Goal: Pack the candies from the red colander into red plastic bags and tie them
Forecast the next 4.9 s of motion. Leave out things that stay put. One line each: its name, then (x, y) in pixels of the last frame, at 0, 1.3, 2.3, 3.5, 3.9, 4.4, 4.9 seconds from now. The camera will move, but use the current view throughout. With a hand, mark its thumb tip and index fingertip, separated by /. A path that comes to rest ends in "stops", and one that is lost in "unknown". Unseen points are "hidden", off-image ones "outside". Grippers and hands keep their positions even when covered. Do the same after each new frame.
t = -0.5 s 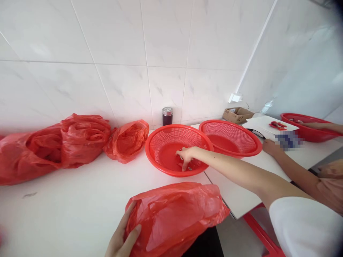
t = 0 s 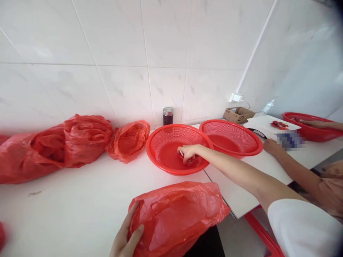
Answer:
red plastic bag: (177, 216) (163, 210) (158, 219) (128, 226) (144, 251) (144, 211) (146, 204)
handful of red wrapped candies: (185, 157) (174, 194) (168, 205) hidden hidden hidden hidden
left hand: (139, 219)/(137, 203) (148, 217)/(145, 195) (119, 228)/(109, 208) unknown
right hand: (186, 166)/(179, 156) (181, 202)/(168, 192) (188, 159)/(189, 156) (213, 160)/(207, 162) (206, 158)/(200, 160) (155, 171)/(146, 158) (167, 164)/(159, 160)

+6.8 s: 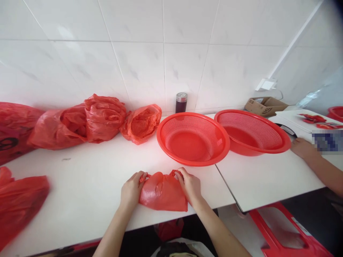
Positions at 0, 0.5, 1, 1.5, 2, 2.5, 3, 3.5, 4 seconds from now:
red plastic bag: (162, 192) (164, 192) (164, 190) (162, 190) (169, 206) (55, 200) (39, 204) (41, 183) (41, 183)
left hand: (145, 176)/(147, 181) (147, 177)/(148, 180) (145, 176)/(146, 178) (135, 178)/(136, 185) (163, 191)/(167, 187) (59, 178)/(59, 184) (22, 188)/(21, 186) unknown
right hand: (178, 173)/(176, 175) (177, 173)/(178, 177) (185, 173)/(183, 173) (192, 172)/(189, 174) (193, 173)/(189, 174) (188, 176)/(188, 176) (187, 175)/(187, 175) (188, 174)/(186, 177) (267, 142)/(274, 139)

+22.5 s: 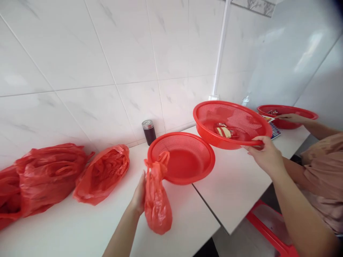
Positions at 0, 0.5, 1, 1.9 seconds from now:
red plastic bag: (157, 196) (167, 238) (123, 253) outside
red colander: (205, 141) (171, 146) (161, 154) (168, 161)
left hand: (147, 169)/(159, 179) (166, 212)/(173, 212) (113, 234)/(112, 230) outside

